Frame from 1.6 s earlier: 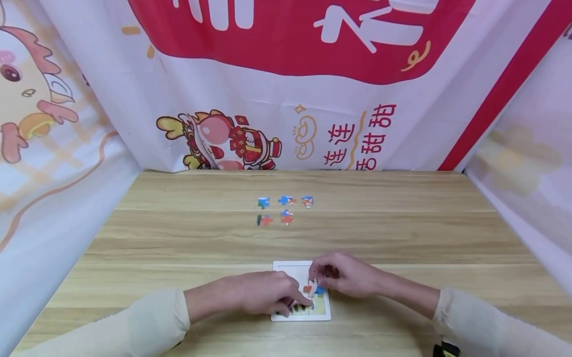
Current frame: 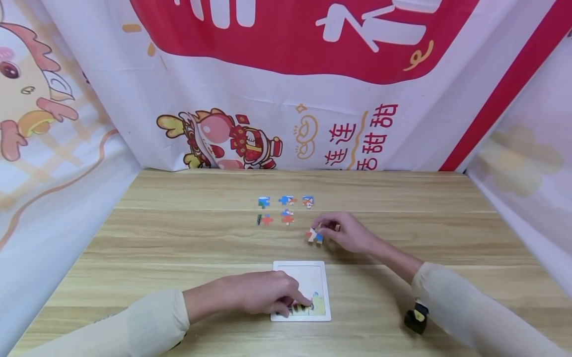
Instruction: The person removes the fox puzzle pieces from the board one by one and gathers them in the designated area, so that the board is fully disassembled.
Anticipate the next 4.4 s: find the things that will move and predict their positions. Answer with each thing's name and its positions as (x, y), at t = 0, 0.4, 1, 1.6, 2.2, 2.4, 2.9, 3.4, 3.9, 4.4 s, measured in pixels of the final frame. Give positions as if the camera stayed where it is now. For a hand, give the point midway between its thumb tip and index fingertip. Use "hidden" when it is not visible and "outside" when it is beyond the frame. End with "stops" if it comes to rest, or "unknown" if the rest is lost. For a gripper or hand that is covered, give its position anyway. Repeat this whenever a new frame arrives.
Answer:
orange, white and blue puzzle piece: (314, 236) (312, 226) (309, 216) stops
right hand: (311, 230) (310, 220) (308, 212) (305, 211) (305, 211) (306, 212) (309, 229) (309, 262) (305, 301) (304, 310)

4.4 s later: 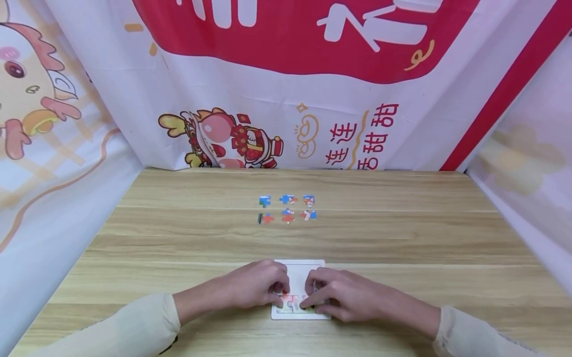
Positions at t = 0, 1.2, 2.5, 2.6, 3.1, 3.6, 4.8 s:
green and orange corner puzzle piece: (284, 304) (285, 301) (278, 273) (276, 269) (265, 249) (263, 236) (262, 235)
left hand: (281, 300) (281, 296) (276, 266) (275, 262) (264, 241) (260, 234) (260, 231)

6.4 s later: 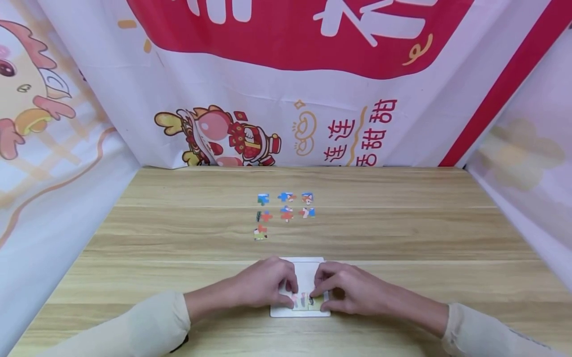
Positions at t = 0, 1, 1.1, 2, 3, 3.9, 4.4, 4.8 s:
green puzzle piece with dark fox legs: (301, 301) (301, 302) (301, 303) (297, 289) (291, 256) (288, 231) stops
left hand: (291, 300) (291, 299) (291, 298) (288, 285) (283, 253) (281, 228) stops

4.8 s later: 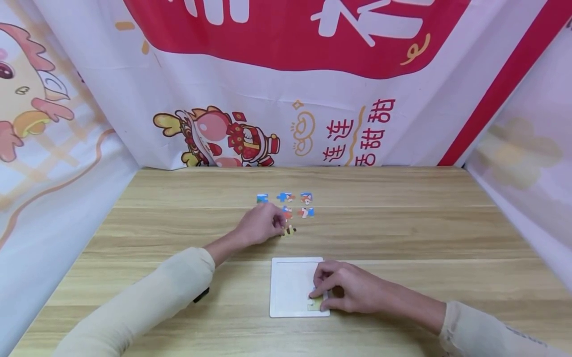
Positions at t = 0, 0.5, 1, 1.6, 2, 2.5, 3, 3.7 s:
green corner puzzle piece with blue tab: (315, 303) (315, 303) (315, 303) (315, 301) (315, 302) (315, 302) (315, 284) (313, 235)
left hand: (280, 230) (283, 254) (283, 281) stops
right hand: (311, 302) (310, 302) (309, 298) (308, 299) (308, 300) (308, 295) (309, 277) (309, 232)

